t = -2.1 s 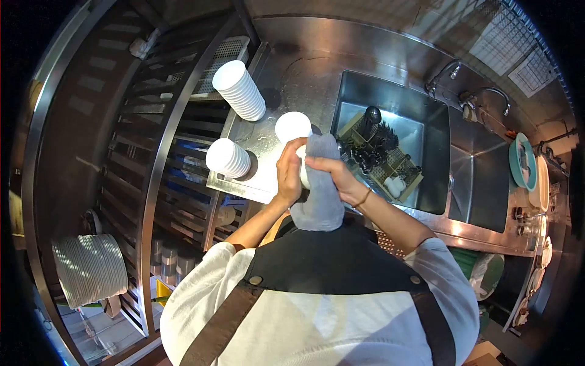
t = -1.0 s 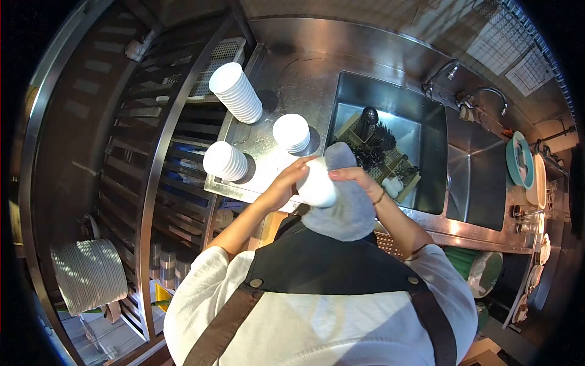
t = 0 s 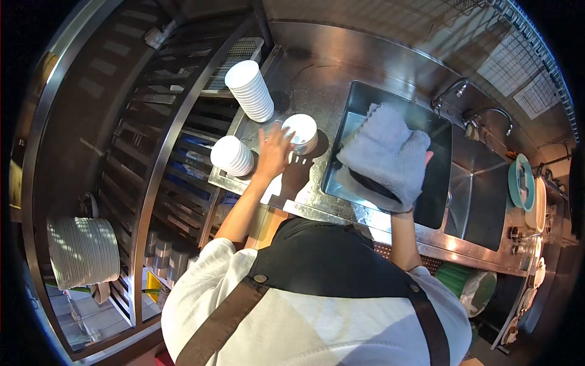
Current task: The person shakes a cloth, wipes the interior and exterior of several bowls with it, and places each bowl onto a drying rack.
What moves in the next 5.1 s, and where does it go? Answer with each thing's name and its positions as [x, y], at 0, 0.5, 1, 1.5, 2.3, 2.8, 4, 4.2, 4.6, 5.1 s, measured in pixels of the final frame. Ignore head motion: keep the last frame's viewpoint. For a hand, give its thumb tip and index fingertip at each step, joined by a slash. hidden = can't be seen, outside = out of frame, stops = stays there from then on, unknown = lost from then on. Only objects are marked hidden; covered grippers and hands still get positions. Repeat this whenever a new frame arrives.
grey cloth: [384, 157] [365, 165] [350, 172] [340, 169] [378, 147] [358, 184] [327, 193] [325, 191] [334, 199] [311, 192]
small white bowl: [226, 152] [224, 153] [223, 152] [214, 149] [357, 156] [332, 174] [319, 160] [319, 167] [318, 178] [305, 125]
left hand: [289, 147]/[292, 133] [237, 160]/[234, 156] [232, 158]/[230, 155] [211, 155]/[214, 156] [341, 168]/[347, 165] [322, 150]/[343, 161] [303, 144]/[323, 145] [314, 149]/[324, 145] [319, 162]/[322, 155] [308, 140]/[307, 137]
right hand: [438, 158]/[417, 135] [410, 147]/[384, 133] [387, 148]/[361, 143] [379, 147]/[352, 143] [360, 167]/[377, 129] [345, 213]/[335, 191] [313, 187]/[317, 168] [318, 168]/[318, 160] [326, 170]/[319, 165] [332, 178]/[325, 166]

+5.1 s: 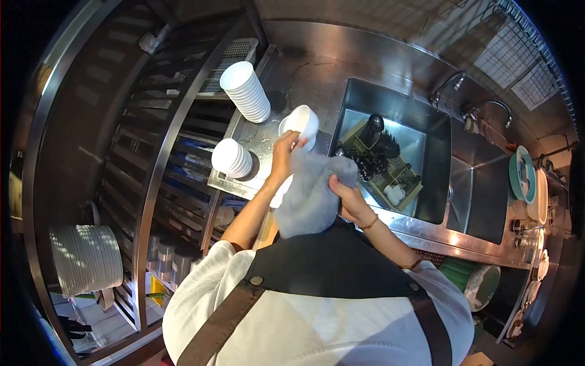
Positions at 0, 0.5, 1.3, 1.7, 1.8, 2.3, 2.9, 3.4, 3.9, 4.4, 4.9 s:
grey cloth: [309, 192] [354, 163] [294, 157] [293, 152] [293, 134] [341, 201] [373, 215] [349, 198] [308, 173] [357, 166] [340, 167]
small white bowl: [227, 156] [227, 156] [212, 157] [262, 160] [282, 164] [322, 174] [326, 176] [331, 178] [300, 119] [293, 125] [291, 124]
left hand: [305, 140]/[304, 137] [294, 147]/[296, 138] [220, 164]/[217, 163] [278, 191]/[273, 182] [243, 187]/[253, 179] [313, 158]/[329, 164] [365, 161]/[378, 157] [332, 174]/[330, 147] [303, 139]/[302, 135] [295, 142]/[298, 135] [233, 166]/[232, 161]
right hand: [329, 177]/[323, 165] [391, 141]/[366, 131] [333, 131]/[302, 132] [300, 127]/[266, 141] [315, 142]/[297, 148] [327, 211]/[325, 184] [386, 183]/[381, 169] [342, 163]/[333, 161] [322, 160]/[317, 151] [403, 152]/[373, 136] [384, 141]/[352, 133]

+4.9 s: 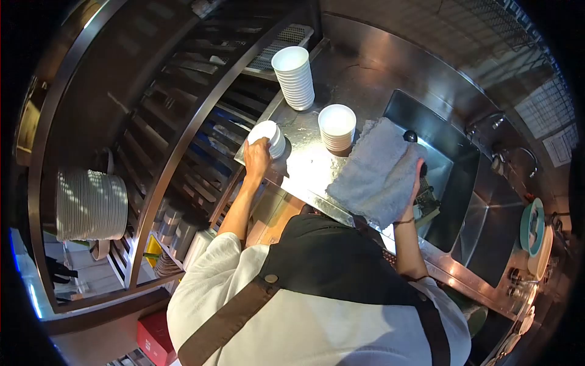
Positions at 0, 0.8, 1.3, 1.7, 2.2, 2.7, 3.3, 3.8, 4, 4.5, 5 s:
grey cloth: [378, 174] [329, 145] [311, 208] [304, 210] [347, 206] [357, 171] [406, 182] [376, 176] [365, 167] [338, 153] [323, 193]
small white bowl: [264, 135] [307, 143] [289, 204] [306, 196] [333, 182] [360, 119] [339, 117] stops
small white bowl: hidden [266, 138] [266, 138] [266, 138] [266, 138] [266, 138] [266, 138] [265, 137] [264, 134] [317, 160] [304, 181]
left hand: [267, 146]/[268, 141] [312, 174]/[317, 170] [279, 184]/[297, 182] [280, 166]/[289, 158] [339, 185]/[331, 151] [353, 142]/[353, 140] [326, 135]/[325, 116] [271, 148]/[269, 148] [268, 142]/[263, 145] [297, 179]/[304, 177] [293, 158]/[312, 160]
right hand: [424, 160]/[396, 145] [312, 170]/[333, 127] [320, 225]/[300, 207] [289, 185]/[284, 178] [345, 173]/[336, 169] [373, 165]/[375, 152] [450, 183]/[430, 164] [417, 161]/[392, 153] [411, 157]/[385, 145] [345, 141]/[327, 140] [319, 214]/[311, 192]

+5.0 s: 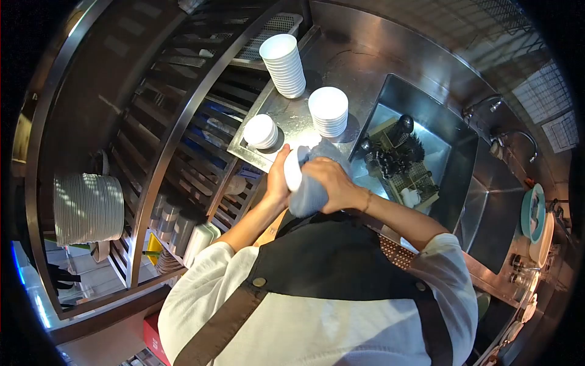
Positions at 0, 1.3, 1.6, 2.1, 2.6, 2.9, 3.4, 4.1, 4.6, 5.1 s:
grey cloth: [315, 180] [330, 178] [366, 167] [361, 170] [325, 154] [319, 151] [320, 130] [313, 175] [309, 173] [313, 165]
small white bowl: [295, 168] [326, 93] [329, 100] stops
small white bowl: [260, 131] [260, 131] [260, 131] [257, 129] [283, 131] [296, 143] [293, 150] [298, 143] [297, 146] [296, 136]
left hand: [283, 146]/[303, 147] [327, 111]/[327, 107] [328, 118]/[330, 115] [268, 138]/[266, 136] [280, 149]/[281, 146] [304, 169]/[304, 165] [280, 163]/[285, 158] [286, 130]/[305, 126] [280, 120]/[306, 125] [273, 128]/[298, 120]
right hand: [313, 202]/[303, 179] [352, 170]/[347, 158] [401, 156]/[381, 148] [395, 153]/[375, 147] [339, 149]/[331, 143] [323, 112]/[301, 123] [307, 148]/[305, 108] [298, 185]/[303, 161] [298, 190]/[301, 158] [304, 163]/[311, 137]

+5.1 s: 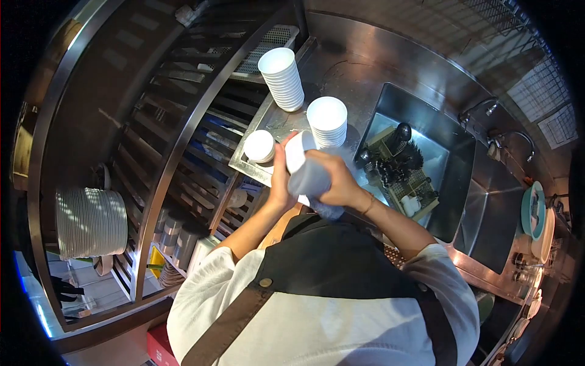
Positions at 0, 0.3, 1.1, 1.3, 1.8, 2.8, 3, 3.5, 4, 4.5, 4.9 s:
grey cloth: [315, 180] [324, 193] [376, 204] [366, 167] [358, 167] [343, 167] [314, 169] [300, 148] [317, 183] [307, 186] [317, 186]
small white bowl: [299, 154] [308, 169] [351, 190] [357, 139] [327, 111] stops
small white bowl: [259, 145] [259, 145] [259, 145] [259, 145] [259, 145] [259, 145] [292, 154] [288, 168] [289, 179] [289, 167] [293, 177]
left hand: [275, 144]/[299, 136] [301, 161]/[308, 142] [330, 173]/[346, 177] [347, 162]/[345, 159] [327, 129]/[327, 126] [260, 158]/[259, 160] [299, 180]/[298, 174] [281, 183]/[285, 178] [277, 156]/[302, 159] [265, 146]/[295, 145] [275, 146]/[308, 153]
right hand: [307, 179]/[312, 152] [313, 164]/[310, 154] [367, 171]/[358, 157] [379, 146]/[385, 125] unknown

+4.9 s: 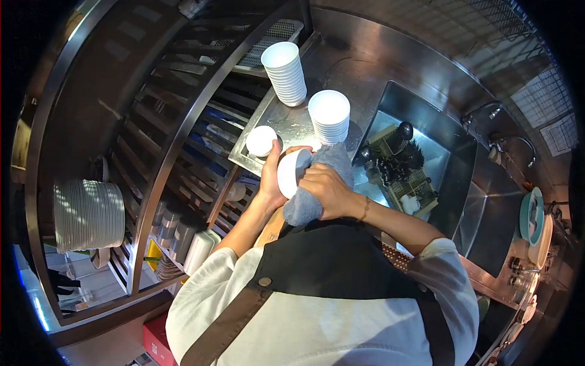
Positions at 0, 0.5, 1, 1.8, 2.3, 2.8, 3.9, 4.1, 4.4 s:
grey cloth: [318, 183] [324, 171] [324, 193] [341, 177] [372, 190] [373, 181] hidden hidden [320, 164]
small white bowl: [293, 173] [293, 163] [302, 175] [303, 156] [315, 151] [331, 161] [329, 104] stops
left hand: [276, 141]/[310, 149] [279, 141]/[308, 145] [305, 185]/[305, 152] [285, 127]/[319, 128] [284, 120]/[320, 118] [322, 190]/[319, 161] [268, 153]/[265, 148] [268, 150]/[267, 148] [259, 153]/[262, 152]
right hand: [311, 210]/[301, 191] [303, 200]/[296, 178] [311, 179]/[305, 169] [335, 193]/[327, 181] [397, 170]/[385, 156] [404, 152]/[377, 143] unknown

